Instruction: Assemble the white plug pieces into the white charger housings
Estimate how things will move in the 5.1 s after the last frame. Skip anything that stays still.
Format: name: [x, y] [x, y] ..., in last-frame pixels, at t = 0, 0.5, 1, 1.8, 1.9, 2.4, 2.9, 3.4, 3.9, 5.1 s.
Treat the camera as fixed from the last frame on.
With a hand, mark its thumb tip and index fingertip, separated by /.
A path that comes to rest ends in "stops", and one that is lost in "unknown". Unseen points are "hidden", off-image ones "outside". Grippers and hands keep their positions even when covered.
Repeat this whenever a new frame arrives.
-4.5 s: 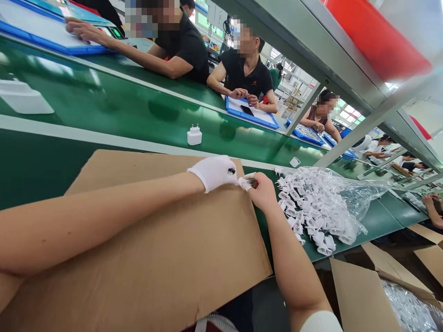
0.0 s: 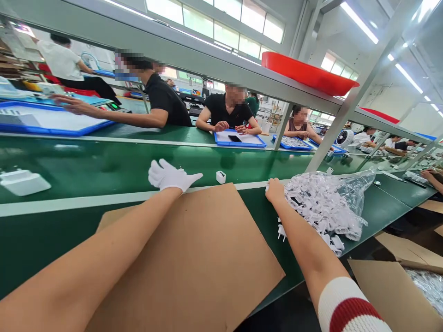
white charger housing: [170, 173] [9, 168] stops
white two-pin plug piece: [169, 168] outside stops
white charger housing: [221, 176] [213, 175] [226, 198] [225, 205] [225, 206] [224, 205] [223, 206] [220, 207] [220, 201] [198, 168]
white two-pin plug piece: hidden [243, 204] [241, 203] [203, 206] [202, 207] [195, 209] [193, 211] [194, 210] [211, 204] [198, 164]
left hand: [200, 172]/[166, 162] [220, 180]/[216, 173] [234, 202]/[226, 202] [240, 210]/[232, 210] [241, 209]/[232, 210] [238, 210]/[230, 210] [237, 210]/[231, 209] [236, 207]/[231, 210] [237, 200]/[231, 204] [206, 170]/[204, 169]
right hand: [271, 189]/[268, 184] [237, 207]/[231, 206] [238, 206]/[238, 201] [245, 206]/[237, 206] [244, 206]/[236, 207] [244, 205]/[235, 204] [244, 206]/[235, 208] [244, 206]/[236, 207] [230, 208]/[231, 191] [221, 219]/[221, 207]

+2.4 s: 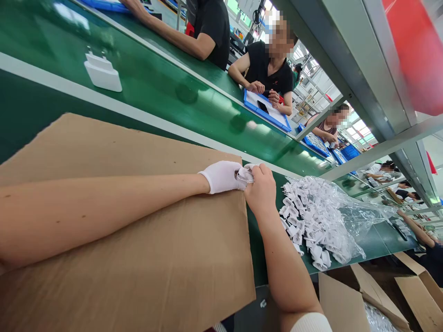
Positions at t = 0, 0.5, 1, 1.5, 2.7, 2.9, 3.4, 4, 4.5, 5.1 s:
white charger housing: [239, 175] [239, 176] [240, 176] [249, 171] [228, 119] [224, 115] [218, 98] [180, 77] stops
white two-pin plug piece: [246, 174] [238, 175] [240, 174] [280, 181] [234, 113] [228, 107] [225, 85] [180, 63] stops
left hand: [245, 185]/[236, 181] [244, 184]/[237, 180] [245, 182]/[238, 181] [250, 176]/[240, 176] [226, 127]/[224, 125] [224, 128]/[219, 124] [238, 130]/[236, 134] [239, 136]/[232, 141] stops
right hand: [255, 183]/[247, 178] [255, 184]/[245, 182] [255, 185]/[246, 182] [241, 180]/[248, 163] [225, 187]/[228, 173] [225, 187]/[228, 174] [227, 189]/[227, 174] [227, 189]/[227, 174] [249, 185]/[253, 174] [271, 192]/[266, 181]

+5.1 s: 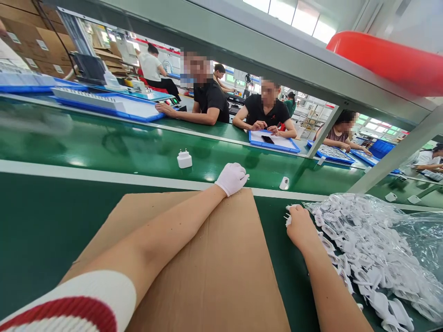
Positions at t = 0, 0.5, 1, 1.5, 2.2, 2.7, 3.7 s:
white charger housing: [284, 184] [284, 184] [281, 184] [277, 188] [253, 219] [248, 216] [260, 218]
white two-pin plug piece: [289, 219] [284, 211] [261, 224] [274, 212] [264, 208] stops
left hand: [248, 176]/[244, 181] [252, 179]/[248, 182] [256, 185]/[271, 177] [261, 187]/[261, 183] [263, 218]/[258, 213] [264, 219]/[257, 217] [261, 218]/[255, 216]
right hand: [295, 222]/[287, 211] [288, 216]/[279, 210] [261, 229]/[254, 226] [267, 211]/[270, 208] [270, 212]/[263, 205] [273, 219]/[263, 219] [271, 219]/[260, 210]

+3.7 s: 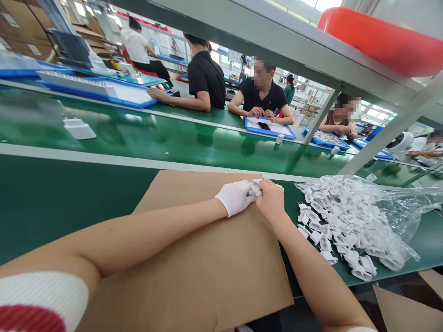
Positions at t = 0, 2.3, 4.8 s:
white charger housing: [252, 190] [89, 131] [89, 131]
white two-pin plug piece: [257, 188] [72, 111] [72, 111]
left hand: [255, 195]/[250, 194] [299, 210]/[288, 207] [296, 205]/[288, 204]

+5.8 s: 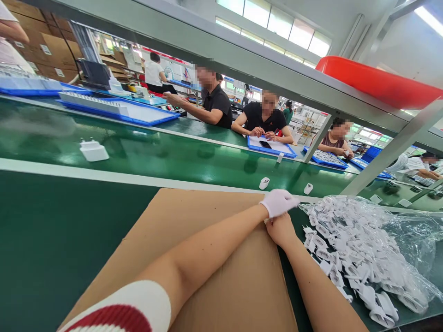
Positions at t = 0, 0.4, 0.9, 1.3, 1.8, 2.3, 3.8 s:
white charger housing: [264, 184] [257, 180] [251, 179] [253, 200] [253, 208] [255, 210] [258, 212]
left hand: [295, 202]/[293, 206] [259, 182]/[250, 169] [251, 187]/[253, 180] [256, 213]/[254, 201] [258, 215]/[255, 207] [258, 217]/[255, 209] [261, 221]/[253, 218]
right hand: [265, 216]/[263, 207] [270, 217]/[266, 212] [263, 219]/[261, 209] [267, 215]/[263, 202] [266, 219]/[263, 217] [265, 216]/[266, 210] [266, 217]/[257, 206]

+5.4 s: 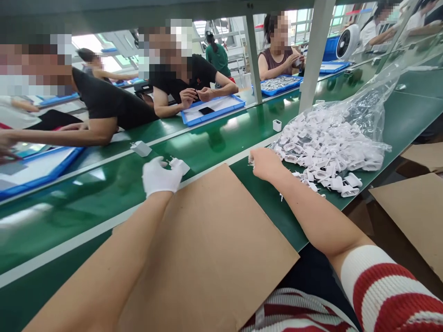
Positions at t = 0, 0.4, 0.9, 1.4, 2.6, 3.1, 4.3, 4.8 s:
white charger housing: hidden [141, 179] [202, 187] [171, 204] [157, 214] [159, 211] [62, 221] [62, 221]
white two-pin plug piece: [251, 160] [228, 171] [219, 191] [152, 203] [129, 224] [159, 209] [51, 216] [51, 216]
white charger housing: [277, 125] [277, 125] [277, 125] [277, 125] [277, 125] [277, 125] [216, 145] [245, 167]
right hand: [258, 170]/[250, 164] [227, 177]/[225, 170] [236, 189]/[232, 186] [221, 174]/[224, 168] [225, 182]/[215, 182] [231, 182]/[220, 181] [223, 183]/[223, 167] [237, 181]/[226, 180]

